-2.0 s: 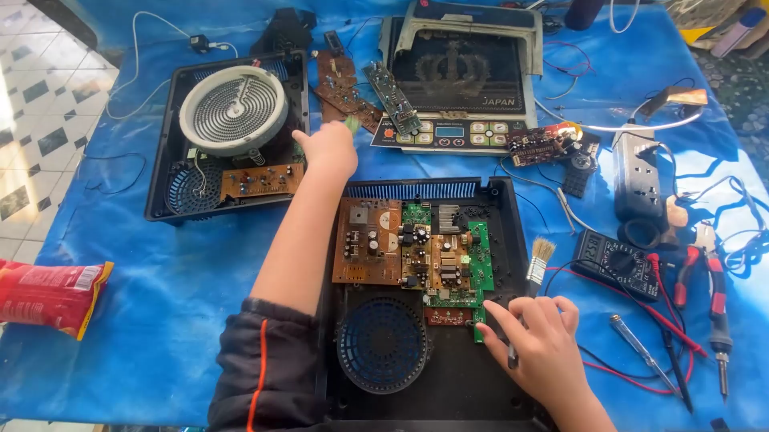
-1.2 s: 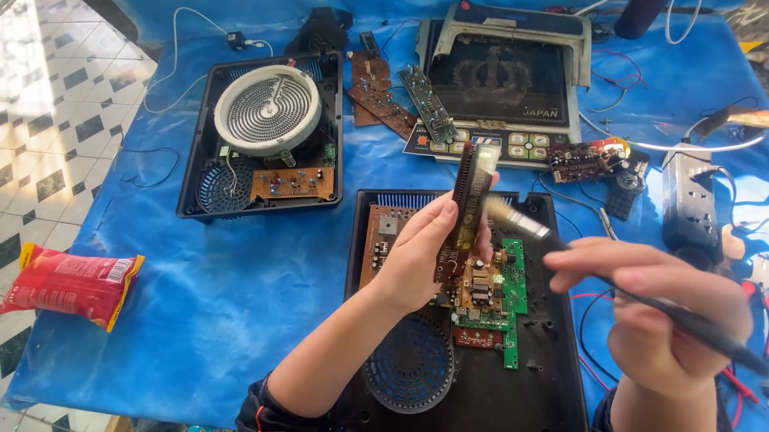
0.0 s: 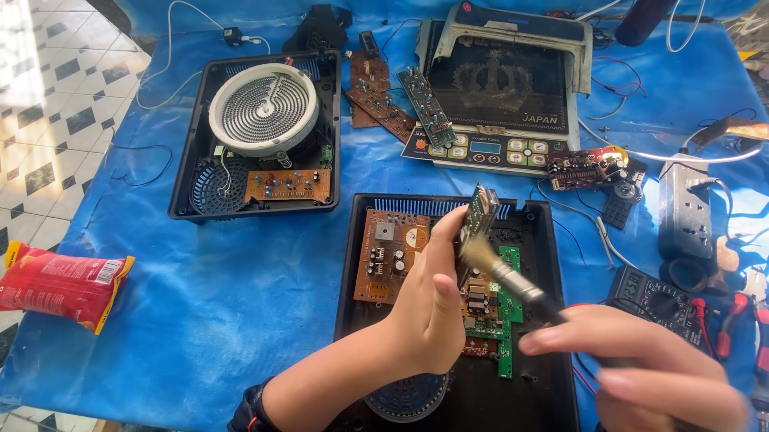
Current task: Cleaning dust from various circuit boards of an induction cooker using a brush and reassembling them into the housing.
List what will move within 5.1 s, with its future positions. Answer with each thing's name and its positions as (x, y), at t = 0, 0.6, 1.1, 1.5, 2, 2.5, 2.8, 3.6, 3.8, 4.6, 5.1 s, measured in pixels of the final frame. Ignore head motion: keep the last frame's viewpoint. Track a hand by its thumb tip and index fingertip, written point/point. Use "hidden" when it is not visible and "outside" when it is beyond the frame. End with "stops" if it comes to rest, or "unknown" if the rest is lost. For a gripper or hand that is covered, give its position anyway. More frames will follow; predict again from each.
black-handled paintbrush: (562, 318) (595, 333) (556, 348) (528, 376) (512, 381) (574, 301) (563, 302) (594, 323) (623, 322) (596, 311) (572, 308)
narrow display circuit board: (477, 228) (495, 253) (465, 259) (449, 250) (442, 251) (460, 262) (461, 264) (481, 269) (485, 270) (486, 260) (463, 274)
left hand: (445, 276)/(480, 209) (452, 298)/(493, 229) (409, 264)/(489, 229) (442, 241)/(483, 219) (430, 233)/(474, 227) (444, 255)/(478, 229) (449, 258)/(481, 247) (490, 283)/(498, 258) (493, 281)/(497, 250) (520, 283)/(491, 251) (471, 225)/(474, 241)
right hand: (622, 415)/(591, 367) (665, 388)/(588, 356) (599, 418)/(584, 402) outside/(528, 411) outside (705, 419)/(625, 400) (708, 407)/(623, 384) (760, 413)/(657, 374) outside/(675, 375) (684, 396)/(619, 342) (601, 362)/(570, 328)

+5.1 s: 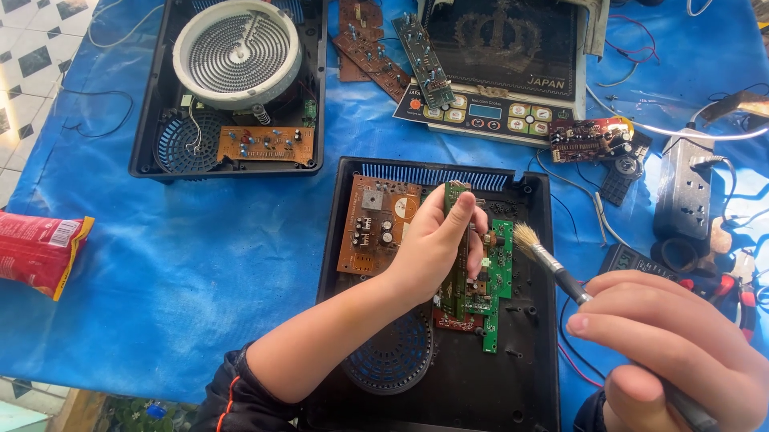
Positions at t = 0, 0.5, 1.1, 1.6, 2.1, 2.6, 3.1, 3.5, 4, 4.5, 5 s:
black-handled paintbrush: (583, 298) (507, 264) (546, 266) (628, 282) (628, 292) (623, 292) (617, 289) (504, 262) (526, 248) (545, 303) (526, 311)
narrow display circuit board: (457, 250) (461, 244) (471, 240) (478, 241) (479, 246) (478, 247) (475, 247) (472, 246) (472, 250) (467, 247) (464, 242)
left hand: (470, 196)/(471, 214) (423, 181)/(471, 202) (474, 232)/(474, 176) (490, 237)/(477, 166) (500, 243)/(472, 159) (496, 236)/(470, 160) (492, 231)/(472, 161) (433, 186)/(476, 166) (427, 195)/(484, 173) (423, 192)/(483, 177) (419, 191)/(475, 173)
right hand: (616, 363)/(577, 318) (517, 325)/(493, 314) (570, 295)/(537, 282) (641, 298)/(591, 275) (635, 309)/(588, 281) (630, 316)/(583, 286) (627, 322)/(578, 287) (513, 331)/(488, 312) (550, 305)/(513, 282) (560, 323)/(512, 310) (539, 353)/(515, 344)

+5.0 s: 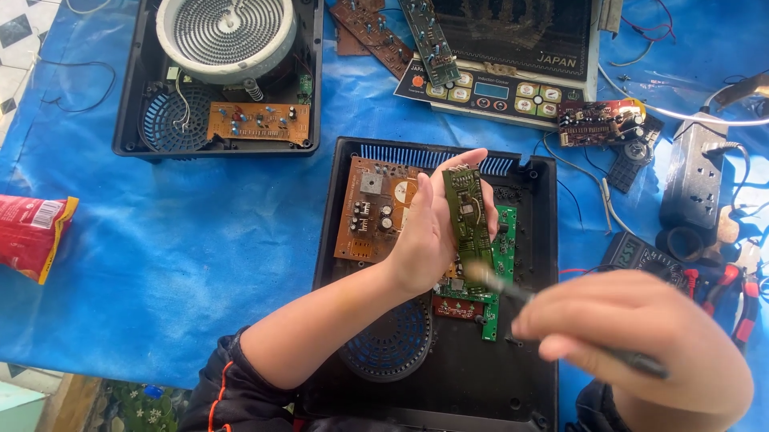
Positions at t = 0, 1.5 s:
black-handled paintbrush: (537, 305) (524, 333)
left hand: (424, 174)/(483, 155) (451, 180)/(490, 170)
right hand: (552, 350)/(524, 339) (506, 370)/(507, 369)

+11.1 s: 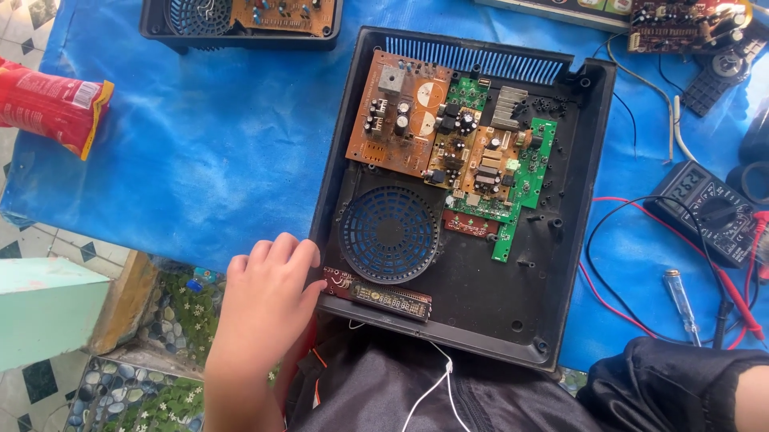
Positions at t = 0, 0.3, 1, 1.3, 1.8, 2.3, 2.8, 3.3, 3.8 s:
black-handled paintbrush: hidden hidden (708, 352) (703, 305) (687, 236) (736, 147) (756, 207) (762, 191) outside
left hand: (320, 285)/(311, 271) (329, 286)/(317, 270) (241, 218)/(270, 190) (230, 210)/(264, 189) (230, 213)/(264, 191) (235, 209)/(268, 189) (230, 210)/(265, 196) (234, 200)/(267, 193) (235, 201)/(268, 193)

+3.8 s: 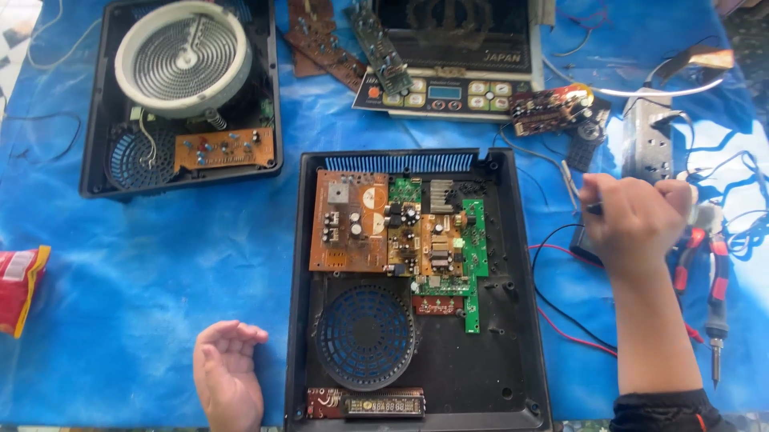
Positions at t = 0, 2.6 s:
left hand: (204, 346)/(236, 325) (461, 380)/(444, 366)
right hand: (591, 178)/(593, 182) (573, 90)/(578, 99)

